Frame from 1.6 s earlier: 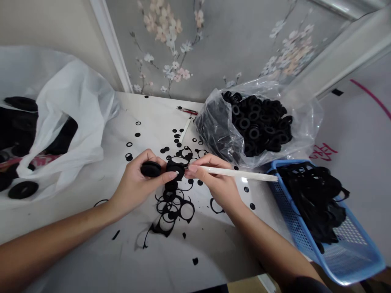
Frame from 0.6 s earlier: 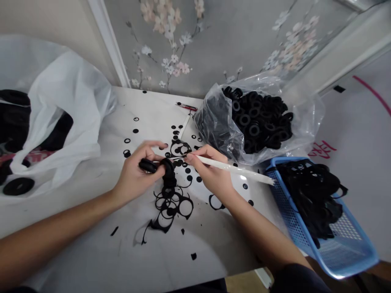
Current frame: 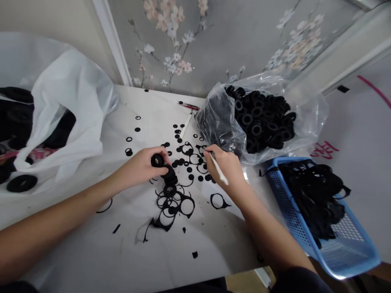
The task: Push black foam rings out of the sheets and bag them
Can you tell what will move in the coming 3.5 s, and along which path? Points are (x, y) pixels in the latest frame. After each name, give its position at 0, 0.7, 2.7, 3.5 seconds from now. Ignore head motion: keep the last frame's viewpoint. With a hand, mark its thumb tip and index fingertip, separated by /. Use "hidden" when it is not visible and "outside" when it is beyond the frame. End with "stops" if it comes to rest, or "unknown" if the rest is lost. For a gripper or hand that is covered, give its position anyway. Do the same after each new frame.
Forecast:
white stick tool: (218, 168) (193, 186) hidden hidden
stack of black foam rings: (160, 163) (162, 178) hidden (157, 160)
left hand: (168, 167)/(165, 162) (166, 186)/(174, 183) unknown
right hand: (208, 154)/(205, 152) (216, 171)/(195, 161) (159, 187)/(154, 181) (197, 155)/(196, 137)

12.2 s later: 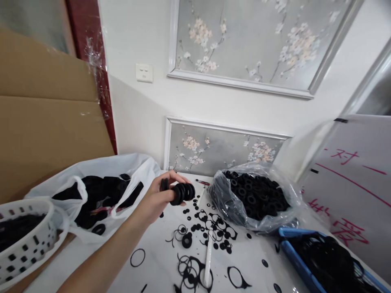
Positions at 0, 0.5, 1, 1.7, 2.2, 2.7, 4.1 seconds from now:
stack of black foam rings: (179, 192) (190, 200) (197, 220) (194, 227) (196, 226) (196, 227) (198, 224)
left hand: (178, 196)/(182, 185) (188, 205)/(195, 192) (197, 225)/(196, 217) (195, 228)/(198, 222) (195, 227)/(197, 225) (197, 231)/(196, 223) (200, 231)/(197, 223)

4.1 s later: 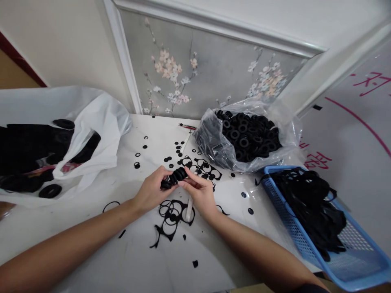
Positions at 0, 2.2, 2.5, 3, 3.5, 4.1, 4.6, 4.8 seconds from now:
stack of black foam rings: (174, 177) (176, 154) (188, 130) (186, 130) (179, 138) (184, 118) (183, 128) (181, 130)
left hand: (176, 183)/(172, 176) (200, 196)/(200, 118) (196, 147)/(196, 107) (194, 146)/(192, 103) (190, 141)/(199, 119) (190, 139)/(176, 66) (194, 142)/(189, 99) (191, 146)/(190, 97)
right hand: (179, 184)/(181, 168) (143, 173)/(147, 148) (229, 96)/(166, 125) (215, 102)/(160, 123) (192, 108)/(184, 126) (185, 118)/(176, 108) (198, 115)/(170, 120) (198, 116)/(170, 123)

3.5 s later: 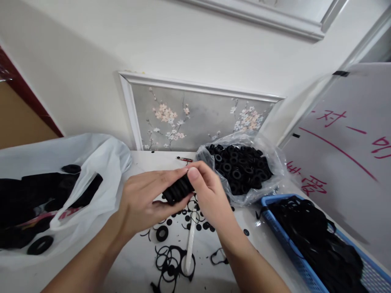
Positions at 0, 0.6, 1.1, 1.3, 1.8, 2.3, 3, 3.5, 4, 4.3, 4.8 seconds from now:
stack of black foam rings: (179, 190) (182, 174) (181, 183) (180, 186) (186, 179) (184, 178) (185, 178) (181, 181) (177, 184) (184, 181) (189, 180)
left hand: (188, 189)/(194, 175) (188, 187)/(175, 151) (191, 192)/(185, 163) (189, 196)/(185, 165) (172, 191)/(181, 186) (164, 187)/(174, 186) (167, 193)/(176, 187) (177, 190)/(178, 179) (172, 195)/(172, 200) (172, 197)/(178, 194) (171, 200)/(182, 201)
right hand: (187, 168)/(183, 176) (183, 176)/(176, 163) (193, 172)/(172, 176) (192, 174)/(171, 179) (191, 177)/(182, 169) (186, 182)/(187, 167) (195, 173)/(179, 174) (193, 174)/(175, 186) (190, 181)/(175, 183) (186, 185)/(187, 174) (199, 184)/(187, 171)

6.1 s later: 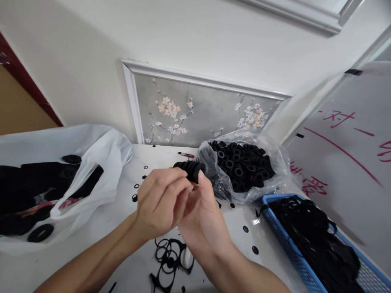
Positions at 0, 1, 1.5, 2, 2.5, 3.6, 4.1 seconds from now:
stack of black foam rings: (189, 171) (187, 173) (184, 175) (183, 173) (176, 183) (162, 184) (180, 181)
left hand: (181, 186)/(190, 186) (192, 204)/(190, 210) (181, 189)/(184, 182) (178, 186)/(184, 187) (164, 230)/(164, 161) (167, 230)/(168, 158) (205, 214)/(183, 150)
right hand: (198, 169)/(185, 179) (199, 170)/(181, 180) (193, 169)/(176, 180) (193, 170)/(178, 170) (179, 203)/(184, 161) (159, 241)/(183, 159) (187, 167)/(178, 168)

